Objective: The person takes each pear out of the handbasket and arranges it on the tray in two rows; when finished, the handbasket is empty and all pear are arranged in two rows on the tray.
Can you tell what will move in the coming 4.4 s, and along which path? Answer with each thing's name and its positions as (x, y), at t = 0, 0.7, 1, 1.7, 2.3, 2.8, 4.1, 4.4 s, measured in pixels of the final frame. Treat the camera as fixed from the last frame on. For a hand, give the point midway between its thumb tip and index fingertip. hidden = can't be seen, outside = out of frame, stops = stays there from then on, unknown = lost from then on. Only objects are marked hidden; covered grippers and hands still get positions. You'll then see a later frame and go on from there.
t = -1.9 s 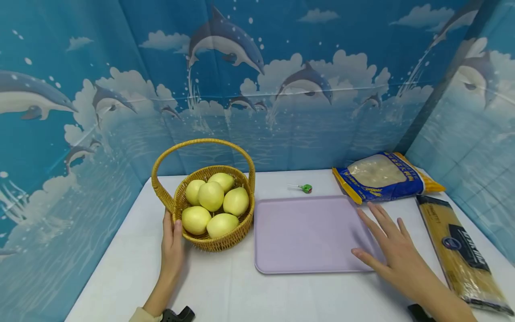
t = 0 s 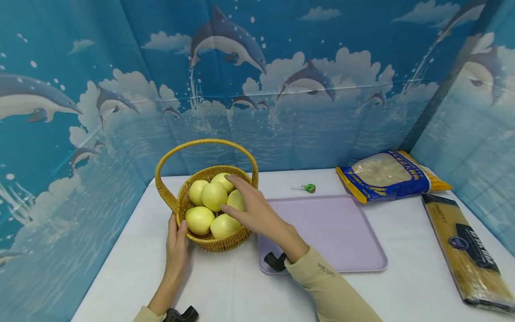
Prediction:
yellow pear: (214, 196) (214, 196) (213, 196) (213, 197) (212, 196) (222, 197) (270, 206) (269, 205)
right hand: (231, 192) (218, 189) (220, 194) (221, 196) (220, 195) (229, 196) (282, 200) (281, 200)

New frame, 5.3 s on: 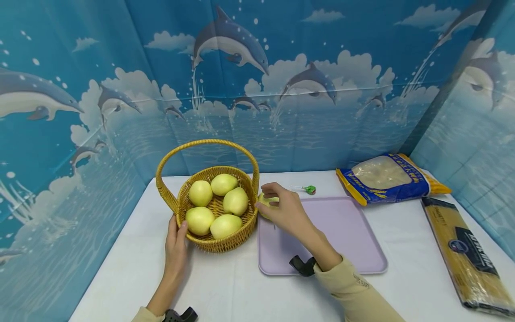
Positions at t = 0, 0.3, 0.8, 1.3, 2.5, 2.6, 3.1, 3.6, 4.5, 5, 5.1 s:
yellow pear: (236, 201) (236, 201) (236, 201) (229, 200) (233, 204) (236, 207) (267, 203) (300, 196) (311, 208) (308, 205) (307, 204)
right hand: (266, 197) (255, 203) (241, 194) (239, 193) (242, 200) (244, 203) (274, 199) (307, 191) (315, 197) stops

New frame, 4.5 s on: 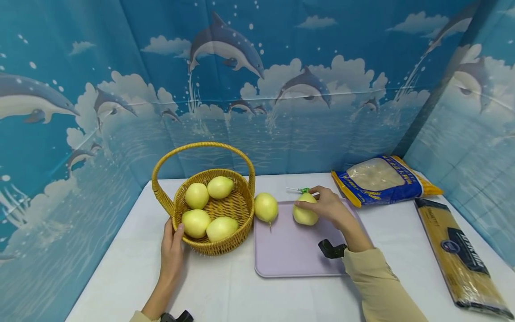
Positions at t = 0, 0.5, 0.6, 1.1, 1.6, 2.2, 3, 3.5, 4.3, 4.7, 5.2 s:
right hand: (311, 199) (309, 200) (309, 199) (309, 197) (310, 195) (300, 185) (253, 205) (220, 210) (202, 215) (200, 217) (200, 220)

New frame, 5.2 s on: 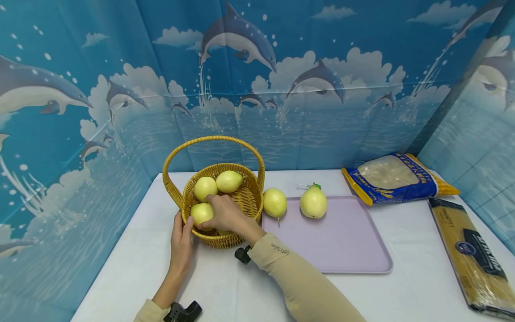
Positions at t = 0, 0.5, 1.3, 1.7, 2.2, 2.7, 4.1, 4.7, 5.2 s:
yellow pear: (202, 216) (203, 213) (207, 201) (218, 200) (239, 201) (272, 195) (350, 196) (348, 203) (352, 205)
right hand: (209, 214) (211, 213) (215, 200) (223, 199) (243, 200) (276, 193) (354, 193) (354, 202) (359, 201)

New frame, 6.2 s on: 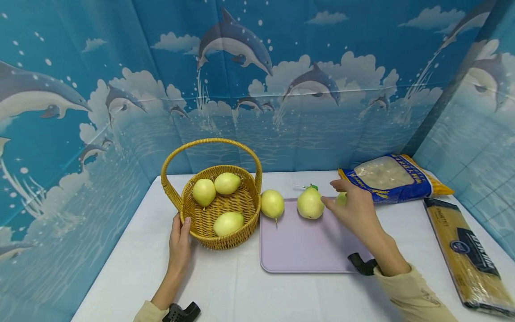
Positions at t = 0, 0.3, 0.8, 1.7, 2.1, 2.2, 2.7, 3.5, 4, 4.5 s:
right hand: (335, 192) (322, 197) (295, 207) (252, 208) (245, 209) (243, 209) (236, 210) (228, 218) stops

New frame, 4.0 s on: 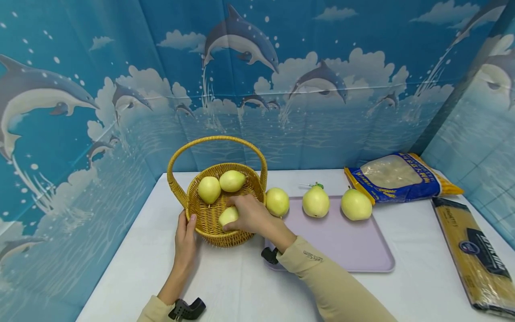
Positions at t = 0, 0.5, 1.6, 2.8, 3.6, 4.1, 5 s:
yellow pear: (229, 216) (230, 216) (227, 214) (226, 204) (249, 210) (272, 222) (281, 235)
right hand: (232, 220) (233, 218) (233, 213) (232, 202) (253, 210) (277, 222) (290, 235)

